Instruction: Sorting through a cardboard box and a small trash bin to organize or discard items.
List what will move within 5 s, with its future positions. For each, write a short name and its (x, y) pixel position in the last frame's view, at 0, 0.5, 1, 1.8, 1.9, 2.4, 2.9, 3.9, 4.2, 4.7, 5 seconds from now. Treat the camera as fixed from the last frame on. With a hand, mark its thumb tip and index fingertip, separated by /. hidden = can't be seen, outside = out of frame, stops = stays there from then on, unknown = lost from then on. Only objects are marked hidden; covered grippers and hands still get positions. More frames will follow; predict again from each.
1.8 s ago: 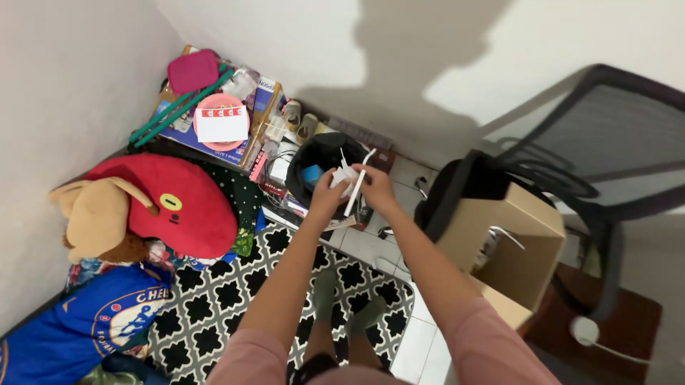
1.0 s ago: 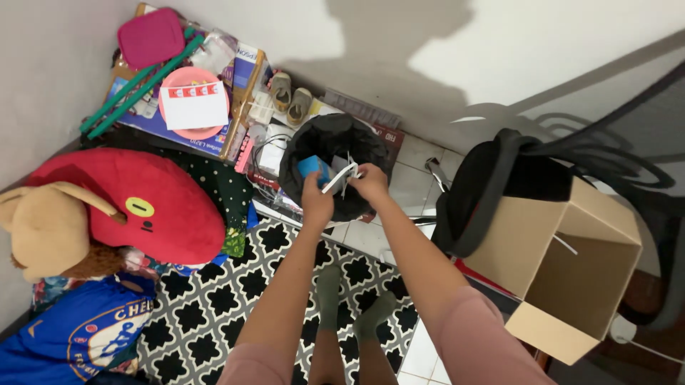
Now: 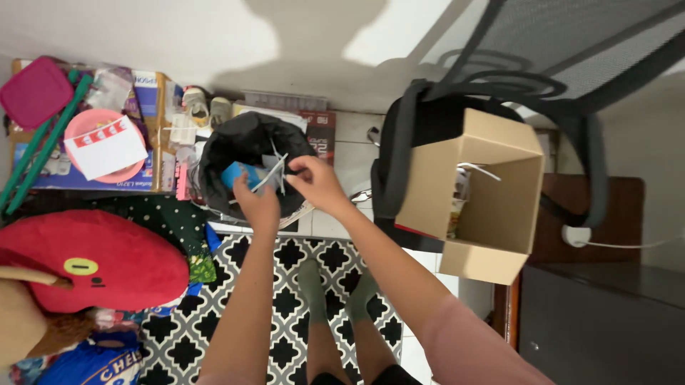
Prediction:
open cardboard box: (476, 198) (480, 210) (516, 209) (629, 204) (660, 216) (617, 213) (654, 234) (528, 201) (506, 198) (413, 197) (324, 224)
bunch of white paper scraps and strips: (270, 173) (273, 188) (273, 188) (273, 188) (273, 188) (273, 188) (273, 188) (273, 188) (273, 188) hidden hidden
bunch of long white paper strips: (471, 176) (471, 176) (498, 175) (620, 108) (640, 119) (593, 125) (499, 82) (495, 138) (561, 141) (515, 146) (418, 160)
green and white Sedaap noodle packet: hidden (471, 236) (508, 243) (628, 259) (654, 278) (586, 257) (615, 275) (507, 250) (488, 250) (411, 247) (329, 274)
left hand: (266, 186)/(243, 174) (464, 217)/(443, 191) (457, 218)/(459, 178) (507, 216)/(517, 141) (516, 222)/(529, 145) (519, 235)/(528, 159) (534, 256)/(543, 170) (454, 222)/(443, 163) (436, 220)/(425, 174) (344, 243)/(321, 194) (264, 279)/(235, 245)
right hand: (289, 180)/(292, 168) (516, 207)/(561, 191) (575, 240)/(589, 207) outside outside (552, 177)/(566, 120) (540, 113)/(550, 91) (526, 167)/(515, 160) (557, 180)/(543, 171) (500, 194)/(477, 170) (404, 211)/(384, 193)

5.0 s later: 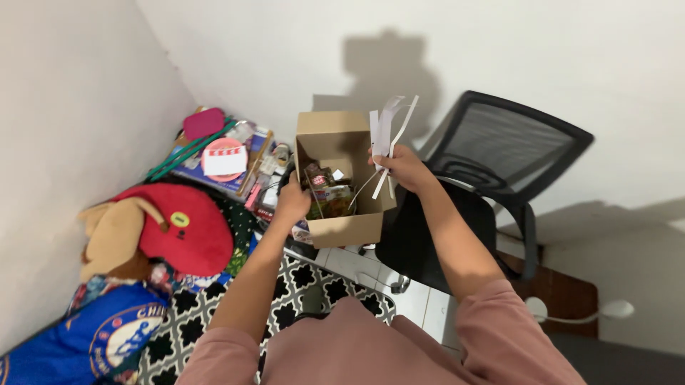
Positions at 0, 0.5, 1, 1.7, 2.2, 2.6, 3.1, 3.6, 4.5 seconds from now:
open cardboard box: (340, 179) (264, 194) (233, 200) (238, 182) (238, 187) (235, 189) (230, 188) (231, 190) (233, 193)
bunch of long white paper strips: (386, 143) (314, 143) (315, 146) (313, 177) (291, 177) stops
green and white Sedaap noodle packet: (335, 200) (272, 214) (244, 217) (243, 199) (244, 202) (233, 208) (225, 208) (247, 217) (237, 203)
left hand: (305, 190)/(298, 171) (241, 219)/(225, 206) (209, 229)/(194, 215) (217, 212)/(202, 198) (218, 217)/(203, 204) (214, 221)/(197, 209) (206, 224)/(188, 210) (210, 227)/(191, 213) (215, 223)/(197, 211)
right hand: (375, 157)/(370, 153) (312, 162)/(307, 158) (314, 162)/(312, 158) (322, 185)/(325, 180) (309, 162)/(309, 156) (231, 193)/(225, 184) (243, 212)/(231, 186) (250, 215)/(240, 186) (238, 204)/(243, 186)

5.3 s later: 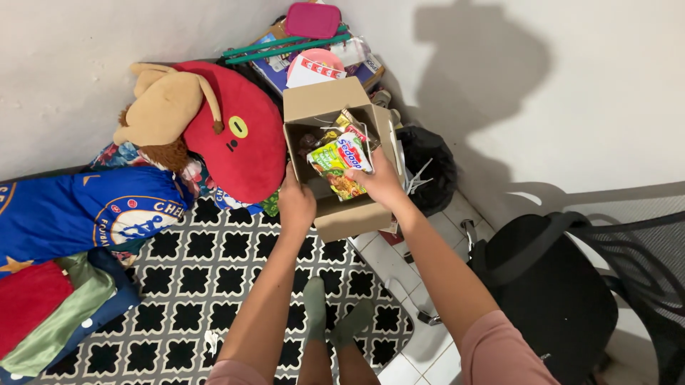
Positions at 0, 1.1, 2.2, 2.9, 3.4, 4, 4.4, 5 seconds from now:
open cardboard box: (341, 158) (334, 152) (331, 157) (336, 155) (339, 156) (343, 146) (345, 147) (343, 139)
green and white Sedaap noodle packet: (341, 165) (433, 143) (406, 176) stops
Torabika coffee sachet: hidden (341, 159) hidden (339, 155) (326, 160) (351, 142) (370, 141) (447, 169)
left hand: (300, 186)/(290, 160) (297, 183)/(286, 156) (292, 185)/(281, 159) (292, 183)/(280, 154) (294, 182)/(284, 156) (301, 173)/(295, 145) (304, 172)/(297, 145) (300, 166)/(292, 136)
right hand: (348, 172)/(359, 148) (444, 148)/(442, 136) (318, 157)/(321, 143) (329, 183)/(332, 168) (324, 165)/(332, 161) (351, 149)/(358, 132) (375, 150)/(379, 136) (454, 173)/(457, 166)

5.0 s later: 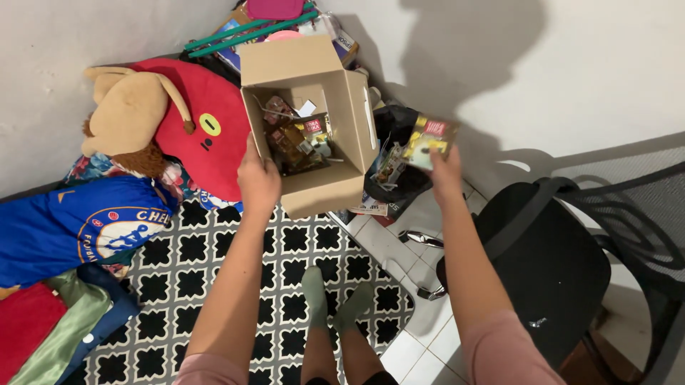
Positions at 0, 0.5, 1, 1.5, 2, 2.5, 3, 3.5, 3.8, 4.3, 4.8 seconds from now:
open cardboard box: (307, 125) (307, 119) (311, 125) (311, 132) (324, 143) (344, 144) (374, 149) (338, 138) (306, 146) (282, 126) (283, 106)
Torabika coffee sachet: (430, 142) (409, 156) (391, 168) stops
Torabika coffee sachet: (315, 137) (315, 129) (309, 128) (314, 132) (329, 125) (445, 104) (525, 146) (504, 205) (479, 226) (434, 229) (383, 214)
Torabika coffee sachet: hidden hidden hidden hidden hidden (327, 198) (327, 199) (305, 195) (272, 201) (250, 172) (245, 125)
bunch of pink wrapper, coffee sachet and white strip: hidden hidden hidden hidden hidden (336, 141) (364, 147) (329, 141) (296, 151) (276, 127) (277, 91)
left hand: (264, 160)/(251, 129) (262, 155)/(249, 122) (261, 158)/(247, 125) (262, 160)/(247, 127) (263, 162)/(252, 122) (274, 164)/(264, 117) (285, 147)/(300, 93) (253, 135)/(264, 87) (224, 145)/(231, 102) (208, 122)/(218, 80) (224, 83)/(240, 50)
right hand: (433, 148)/(436, 139) (393, 121)/(393, 118) (276, 161)/(267, 146) (304, 151)/(301, 145) (339, 134)/(333, 124) (502, 146)/(484, 114) (538, 229)/(569, 187) (493, 286)/(524, 251) (468, 289)/(488, 263) (404, 264)/(432, 249) (365, 227)/(375, 227)

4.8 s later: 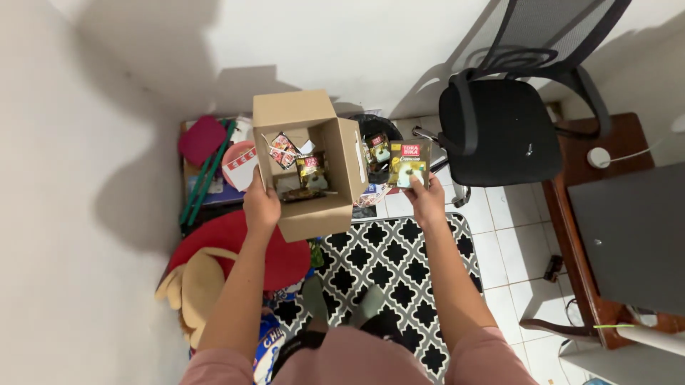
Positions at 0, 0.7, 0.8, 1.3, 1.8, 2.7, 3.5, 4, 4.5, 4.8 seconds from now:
Torabika coffee sachet: (409, 165) (374, 149) (374, 149) (374, 149) (374, 149) (374, 149) hidden hidden hidden hidden
Torabika coffee sachet: (301, 195) (288, 178) (287, 178) (279, 178) (291, 180) (335, 147) (346, 132) stops
bunch of pink wrapper, coffee sachet and white strip: (296, 160) (289, 152) (287, 153) (286, 147) (290, 150) (298, 149) (292, 154) (295, 145) (297, 143) (301, 148)
left hand: (268, 187)/(258, 162) (268, 173)/(258, 154) (268, 174)/(257, 154) (268, 175)/(258, 155) (270, 177)/(263, 157) (275, 170)/(266, 151) (268, 174)/(259, 154) stops
right hand: (413, 177)/(417, 171) (381, 155)/(387, 151) (378, 150)/(382, 147) (309, 186)/(309, 185) (304, 185)/(301, 181) (342, 161)/(347, 147) (346, 141)/(347, 140) (290, 154)/(296, 129) (293, 171)/(298, 139) (289, 161)/(308, 141)

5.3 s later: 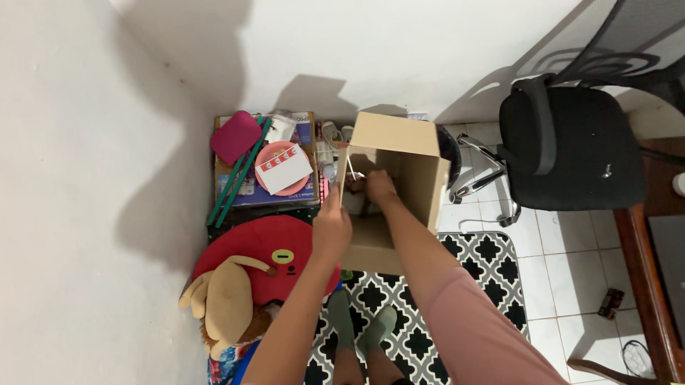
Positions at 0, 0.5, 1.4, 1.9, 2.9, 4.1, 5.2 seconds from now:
open cardboard box: (391, 190) (376, 185) (368, 182) (368, 182) (367, 177) (378, 181) (384, 187)
bunch of pink wrapper, coffee sachet and white strip: (356, 180) (375, 173) (454, 174) (449, 164) (432, 157) hidden hidden
small white paper and clear plastic scraps: hidden (359, 205) (361, 196) (357, 196) (343, 183) (362, 186) hidden
left hand: (341, 208)/(336, 181) (334, 203)/(326, 177) (330, 200)/(322, 177) (330, 201)/(321, 178) (327, 203)/(314, 179) (332, 207)/(323, 184) (337, 210)/(330, 188)
right hand: (366, 183)/(368, 181) (370, 178)/(371, 172) (453, 178)/(457, 177) (446, 164)/(452, 166) (362, 173)/(363, 151) (351, 202)/(367, 174) (344, 210)/(342, 206)

